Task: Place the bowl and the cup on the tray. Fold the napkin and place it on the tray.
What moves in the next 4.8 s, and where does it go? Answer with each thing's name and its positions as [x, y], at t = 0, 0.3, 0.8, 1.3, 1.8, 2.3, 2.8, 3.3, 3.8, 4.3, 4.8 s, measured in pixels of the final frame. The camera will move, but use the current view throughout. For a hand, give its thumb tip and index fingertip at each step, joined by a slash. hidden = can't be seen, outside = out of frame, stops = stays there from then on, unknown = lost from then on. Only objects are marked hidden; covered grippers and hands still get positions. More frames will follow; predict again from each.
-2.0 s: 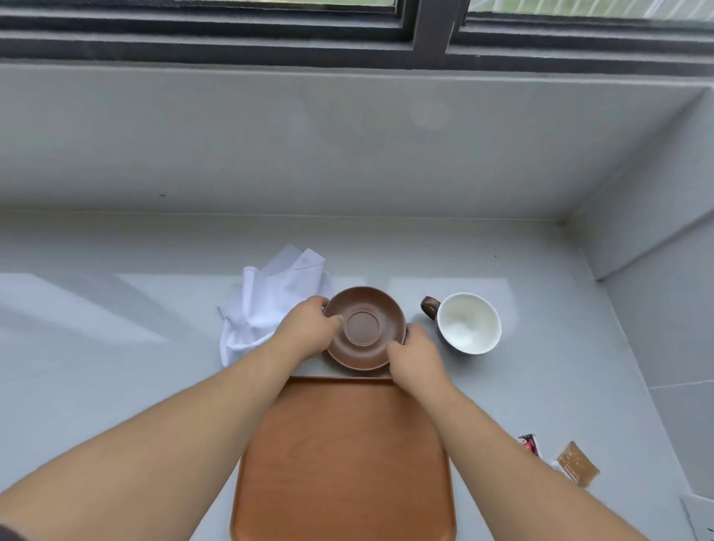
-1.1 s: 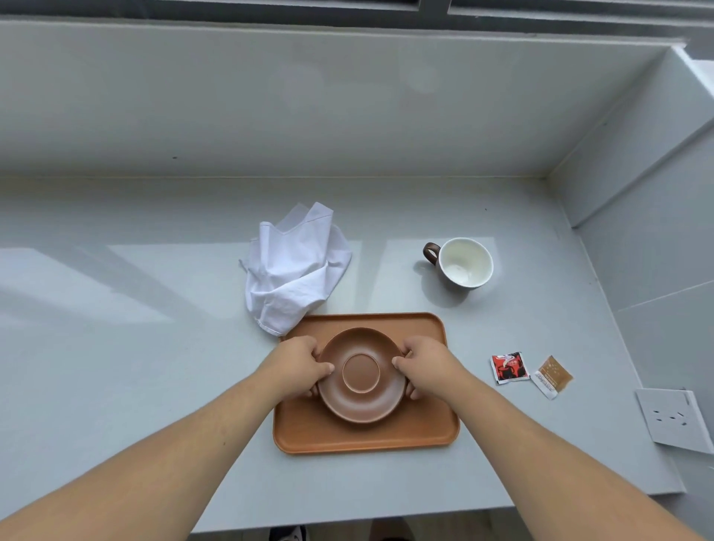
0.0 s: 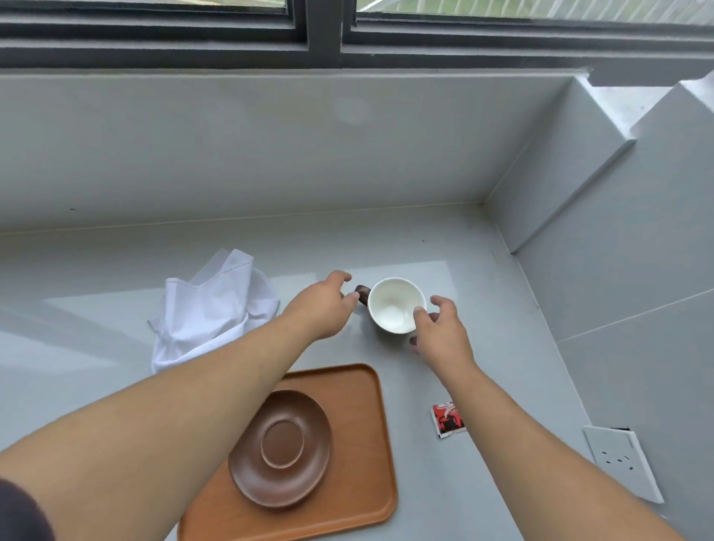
brown cup with white interior: [396, 306] [392, 308] [292, 405] [272, 448] stops
white cloth napkin: [212, 311] [212, 311] [212, 311] [212, 311] [212, 311] [220, 319] [191, 316] [41, 304] [38, 330] outside [9, 463]
left hand: [353, 289]/[347, 275] [359, 290]/[358, 295] [250, 405]/[244, 417] [228, 448]/[219, 462] [232, 454]/[223, 463] [197, 384]/[168, 356] [121, 356]/[129, 307] outside outside outside outside
right hand: [422, 308]/[430, 300] [420, 309]/[413, 299] [326, 396]/[315, 385] [303, 438]/[295, 425] [304, 435]/[298, 426] [230, 375]/[231, 349] [161, 298]/[167, 311] outside [83, 180]/[75, 197] outside outside

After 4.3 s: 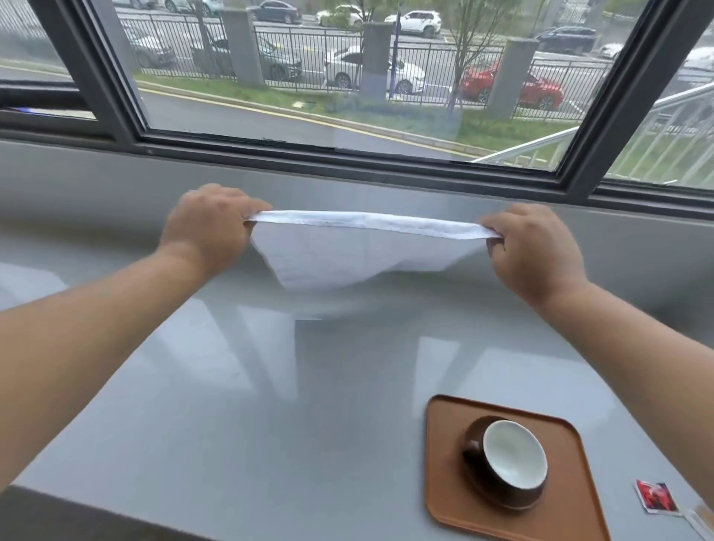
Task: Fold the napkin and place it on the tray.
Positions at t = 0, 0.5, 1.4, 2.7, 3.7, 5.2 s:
white cloth napkin: [363, 245] [324, 401] [323, 393] [324, 380] [326, 364] [325, 375]
left hand: [249, 213]/[266, 215] [198, 449]/[199, 461] [249, 338]/[245, 346] [239, 397]/[238, 399] [254, 336]/[240, 334] [254, 359]/[232, 359]
right hand: [504, 238]/[487, 236] [434, 485]/[428, 498] [408, 346]/[410, 352] [397, 402]/[399, 404] [401, 332]/[403, 327] [395, 351]/[406, 349]

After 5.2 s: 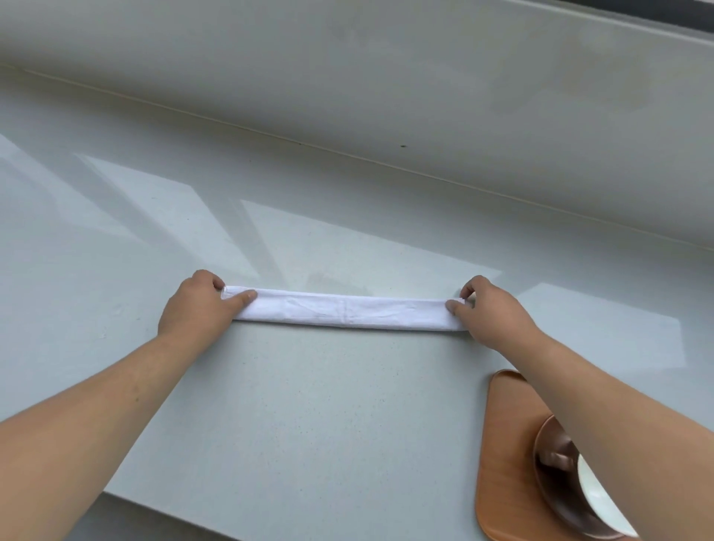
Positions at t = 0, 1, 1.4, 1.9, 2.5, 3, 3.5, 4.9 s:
white cloth napkin: [346, 311] [409, 344] [387, 336] [441, 393] [530, 489] [529, 472] [526, 472] [561, 525]
left hand: [250, 292]/[219, 290] [397, 315]/[400, 293] [428, 366]/[434, 350] [434, 394]/[424, 371] [495, 512]/[481, 518] [500, 493]/[473, 489] [491, 490]/[465, 495] outside
right hand: [452, 300]/[466, 299] [427, 345]/[426, 337] [433, 333]/[431, 335] [485, 350]/[449, 331] [532, 391]/[527, 382] [520, 384]/[515, 374] [515, 385]/[544, 382] outside

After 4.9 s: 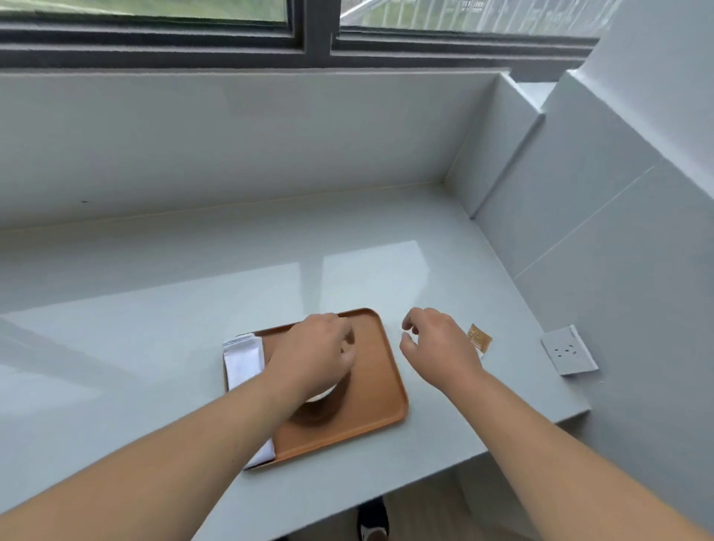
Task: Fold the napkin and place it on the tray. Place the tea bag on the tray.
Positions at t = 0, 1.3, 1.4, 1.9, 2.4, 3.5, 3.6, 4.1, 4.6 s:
red tea bag packet: hidden [370, 312] [358, 319] [348, 328] stops
tan and white packet: [479, 340] [398, 318] [384, 320] [370, 324] [368, 328] [366, 327] stops
left hand: [352, 343]/[350, 339] [369, 304]/[367, 295] [359, 314]/[354, 306] [349, 320]/[338, 312] [350, 333]/[324, 313] [349, 333]/[326, 317] [349, 333]/[327, 317] [349, 332]/[332, 326] [347, 331]/[332, 325]
right hand: [408, 332]/[406, 327] [403, 312]/[404, 314] [387, 314]/[388, 316] [371, 317]/[375, 312] [365, 326]/[389, 316] [367, 332]/[373, 317] [368, 331]/[373, 315] [367, 321]/[370, 315] [365, 324]/[368, 324]

